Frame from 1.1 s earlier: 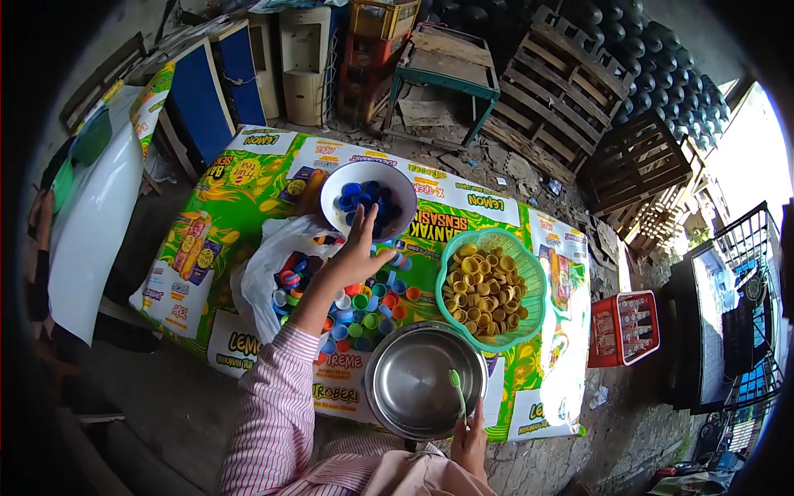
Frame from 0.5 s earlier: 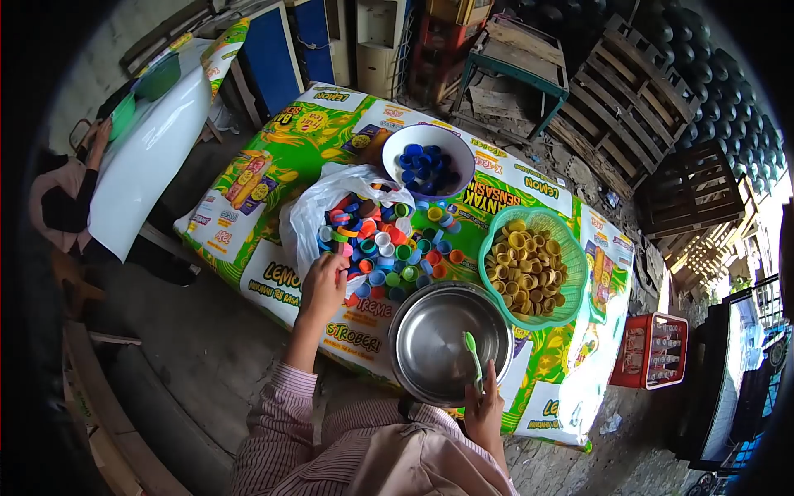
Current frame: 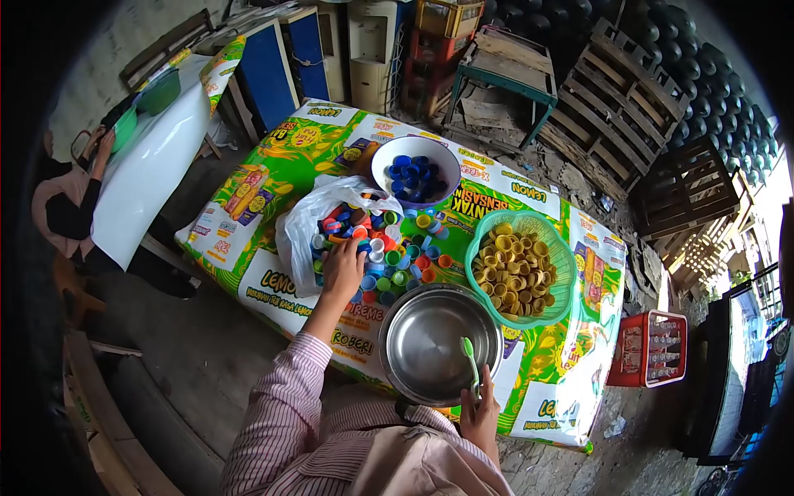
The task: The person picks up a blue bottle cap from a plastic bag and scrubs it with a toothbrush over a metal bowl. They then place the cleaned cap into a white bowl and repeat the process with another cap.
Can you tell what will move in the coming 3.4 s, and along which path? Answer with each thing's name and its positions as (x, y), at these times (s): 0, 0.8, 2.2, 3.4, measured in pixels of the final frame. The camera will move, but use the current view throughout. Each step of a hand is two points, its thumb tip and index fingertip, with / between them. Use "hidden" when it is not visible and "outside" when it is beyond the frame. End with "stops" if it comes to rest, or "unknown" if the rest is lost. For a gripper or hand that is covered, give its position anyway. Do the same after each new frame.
green and white toothbrush: (473, 365) (473, 364) (490, 376) (456, 358)
blue bottle cap: hidden (352, 240) (443, 336) (436, 336)
left hand: (365, 252)/(360, 240) (359, 244)/(351, 225) (439, 344)/(449, 328) (425, 332)/(435, 336)
right hand: (465, 392)/(490, 366) (464, 394)/(481, 367) (476, 401)/(495, 379) (459, 389)/(462, 363)

